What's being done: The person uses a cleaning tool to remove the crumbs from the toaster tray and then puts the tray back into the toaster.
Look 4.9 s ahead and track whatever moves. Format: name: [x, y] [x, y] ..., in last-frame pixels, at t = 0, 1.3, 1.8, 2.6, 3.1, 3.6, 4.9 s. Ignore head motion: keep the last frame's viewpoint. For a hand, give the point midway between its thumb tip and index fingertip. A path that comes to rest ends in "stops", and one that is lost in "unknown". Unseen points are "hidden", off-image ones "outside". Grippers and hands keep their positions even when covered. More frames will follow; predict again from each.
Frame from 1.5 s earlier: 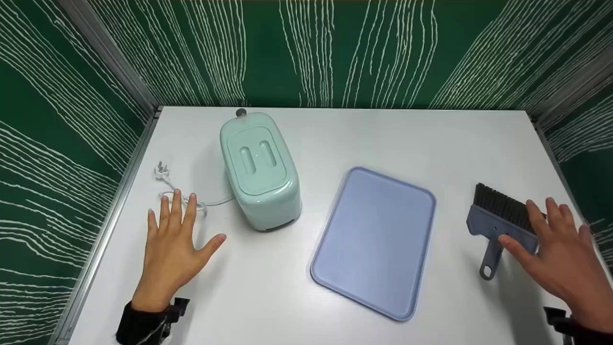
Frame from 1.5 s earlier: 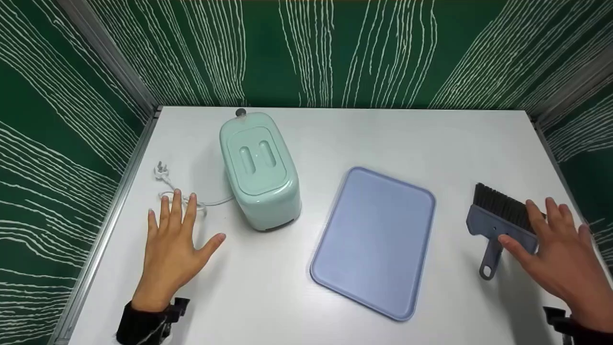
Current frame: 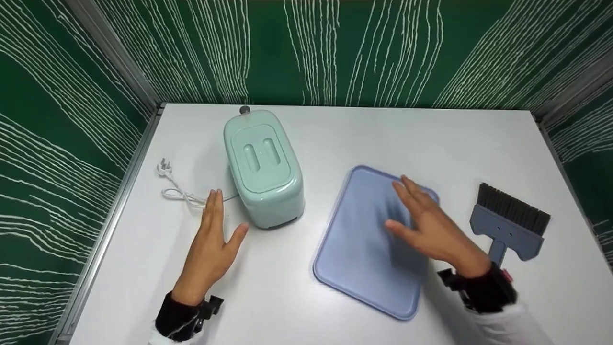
mint green toaster: [264, 169] [264, 169] [261, 171] [247, 180] [241, 186] stops
left hand: [245, 205] [253, 175] [250, 179] [237, 192] [229, 199] [227, 201] [243, 208]
right hand: [403, 200] [306, 165] [301, 168] [287, 179] [280, 185] [280, 187] [290, 235]

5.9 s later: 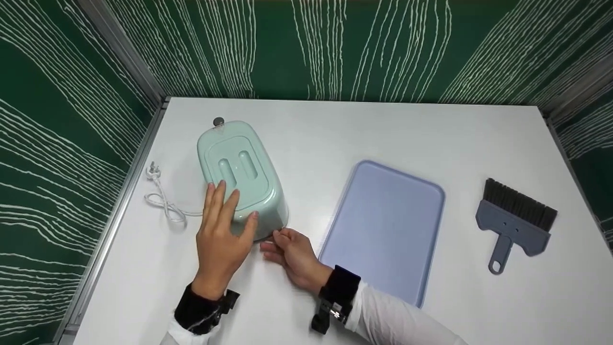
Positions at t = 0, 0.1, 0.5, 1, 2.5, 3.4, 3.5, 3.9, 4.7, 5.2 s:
metal crumb tray with gray handle: hidden hidden hidden hidden [267, 241] [271, 247] [271, 247] [272, 250] [273, 256] [274, 259]
right hand: [285, 233] [285, 233] [285, 233] [286, 233] [287, 237] [291, 250] [292, 250] [293, 252] [296, 264] [299, 272]

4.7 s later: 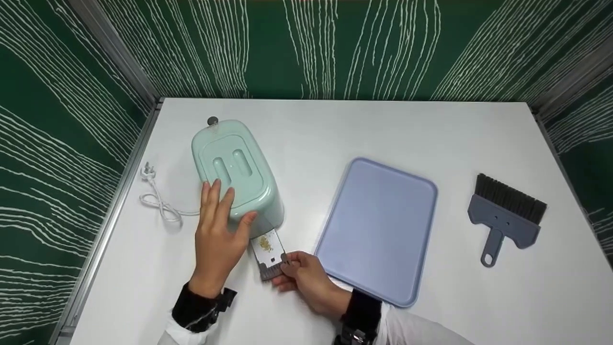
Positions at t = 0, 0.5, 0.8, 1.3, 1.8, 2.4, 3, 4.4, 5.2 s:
metal crumb tray with gray handle: [269, 253] [270, 256] [272, 259] [275, 262] [277, 265] [280, 270] [281, 276] [308, 246] [316, 221]
left hand: [256, 200] [256, 200] [256, 200] [256, 200] [256, 200] [256, 200] [256, 200] [255, 198] [286, 228]
right hand: [292, 261] [295, 268] [297, 273] [304, 278] [307, 283] [313, 290] [317, 295] [340, 273] [343, 255]

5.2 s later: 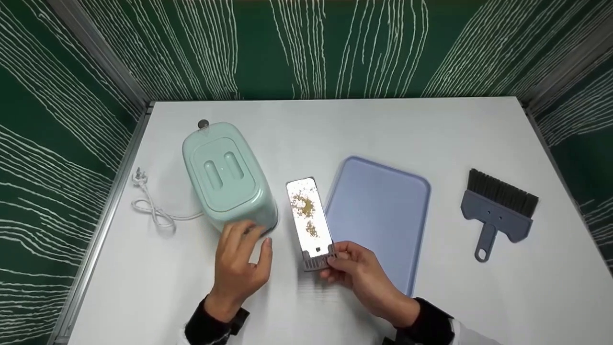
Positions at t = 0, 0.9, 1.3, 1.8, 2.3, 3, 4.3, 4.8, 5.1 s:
left hand: [279, 231] [319, 248] [317, 245] [312, 242] [312, 241] [303, 234] [296, 228] stops
right hand: [337, 255] [330, 250] [328, 252] [332, 251] [350, 245] [392, 232] [434, 231] stops

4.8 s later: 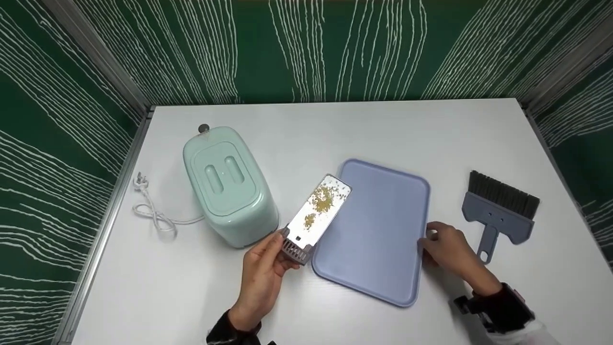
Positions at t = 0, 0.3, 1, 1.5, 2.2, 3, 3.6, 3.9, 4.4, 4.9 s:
metal crumb tray with gray handle: [316, 218] [317, 218] [320, 214] [327, 210] [333, 207] [335, 209] [336, 205] stops
left hand: [299, 231] [297, 229] [301, 224] [306, 219] [310, 213] [314, 212] [320, 212] stops
right hand: [433, 232] [433, 230] [434, 232] [432, 229] [430, 224] [429, 227] [431, 225] [450, 229] [483, 231] [497, 247]

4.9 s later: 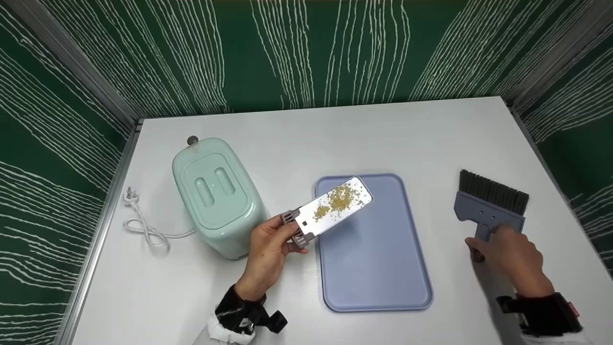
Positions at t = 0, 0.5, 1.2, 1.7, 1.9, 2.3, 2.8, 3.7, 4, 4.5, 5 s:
metal crumb tray with gray handle: [328, 211] [329, 212] [328, 213] [327, 212] [328, 213] [327, 212] [329, 213] [336, 210] [339, 211] stops
gray-blue hand brush with black bristles: [489, 212] [490, 212] [498, 205] [499, 199] [498, 198] [499, 199] [508, 201] [494, 183] [482, 181] [467, 185] [460, 186]
left hand: [312, 218] [311, 217] [311, 216] [312, 217] [312, 217] [312, 217] [313, 217] [317, 214] [319, 214] [323, 212] [322, 209]
right hand: [490, 245] [494, 240] [506, 220] [531, 209] [539, 205] [546, 203] [554, 202] [560, 191] [551, 188] [540, 191] [535, 191]

